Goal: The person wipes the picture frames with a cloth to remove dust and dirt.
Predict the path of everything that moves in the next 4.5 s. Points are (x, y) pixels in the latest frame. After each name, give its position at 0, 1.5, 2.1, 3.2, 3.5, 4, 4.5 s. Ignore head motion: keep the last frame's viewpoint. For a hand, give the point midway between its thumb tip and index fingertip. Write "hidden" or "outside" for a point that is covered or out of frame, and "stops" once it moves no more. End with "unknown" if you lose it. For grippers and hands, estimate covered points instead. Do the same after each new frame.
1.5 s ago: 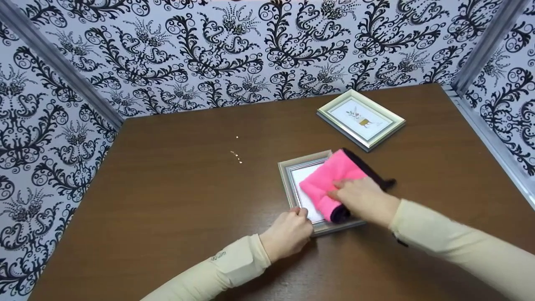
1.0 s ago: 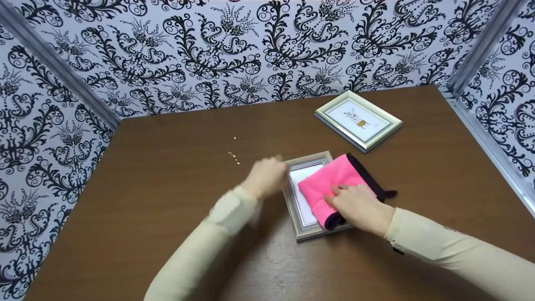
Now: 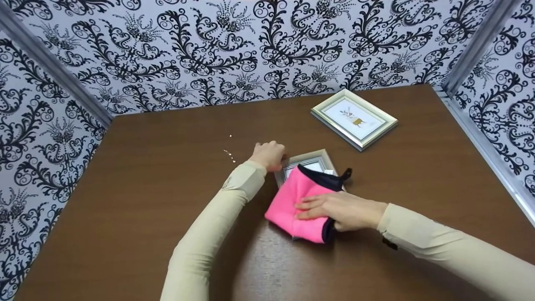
pink cloth with black trim: (303, 203) (309, 211) (350, 205) (329, 215) (348, 210) (303, 222) (332, 201)
right hand: (314, 219) (316, 225) (346, 220) (335, 229) (349, 225) (309, 235) (342, 216)

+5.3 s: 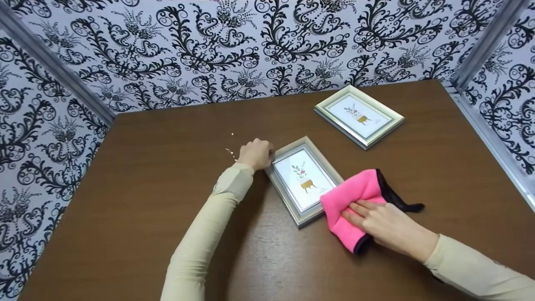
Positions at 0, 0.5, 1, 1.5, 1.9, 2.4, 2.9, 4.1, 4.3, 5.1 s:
pink cloth with black trim: (356, 207) (313, 236) (356, 205) (337, 217) (313, 237) (305, 202) (285, 172) (283, 172) (288, 183) (301, 199)
right hand: (355, 219) (317, 243) (363, 214) (340, 227) (315, 244) (308, 211) (290, 185) (287, 185) (294, 196) (289, 229)

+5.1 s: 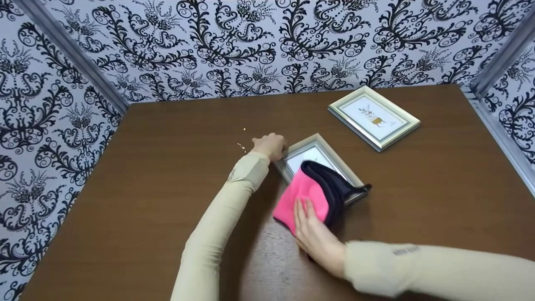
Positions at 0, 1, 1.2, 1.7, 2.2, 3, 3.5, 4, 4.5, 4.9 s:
pink cloth with black trim: (311, 197) (317, 204) (304, 188) (304, 189) (327, 216) (368, 163) (350, 143) (321, 144) (299, 155) (305, 142)
silver picture frame with plant print: (318, 176) (319, 176) (319, 177) (319, 177) (321, 178) (327, 181) (327, 181) (330, 191) stops
left hand: (283, 157) (282, 156) (282, 156) (281, 156) (286, 155) (307, 178) (306, 216) (306, 225) stops
right hand: (298, 227) (299, 236) (288, 219) (291, 217) (335, 221) (385, 165) (367, 142) (329, 151) (302, 171) (306, 157)

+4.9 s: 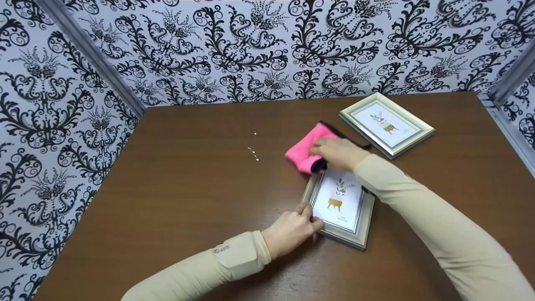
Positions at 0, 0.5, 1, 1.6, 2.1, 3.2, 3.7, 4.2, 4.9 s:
pink cloth with black trim: (315, 148) (308, 162) (310, 155) (305, 168) (331, 161) (329, 163) (330, 161) (316, 153) (313, 153)
right hand: (316, 163) (310, 180) (312, 172) (310, 182) (334, 174) (329, 175) (332, 170) (317, 170) (316, 168)

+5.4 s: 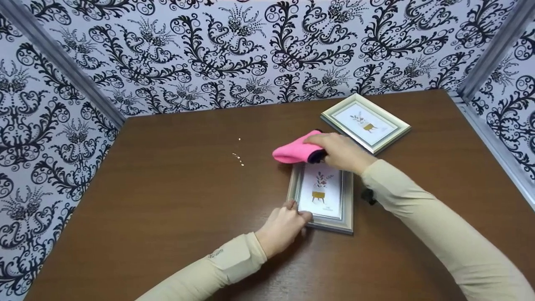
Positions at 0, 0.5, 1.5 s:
pink cloth with black trim: (301, 149) (335, 143) (336, 168)
silver picture frame with plant print: (323, 189) (309, 167) (280, 135)
left hand: (303, 226) (295, 198) (263, 161)
right hand: (314, 151) (347, 142) (346, 173)

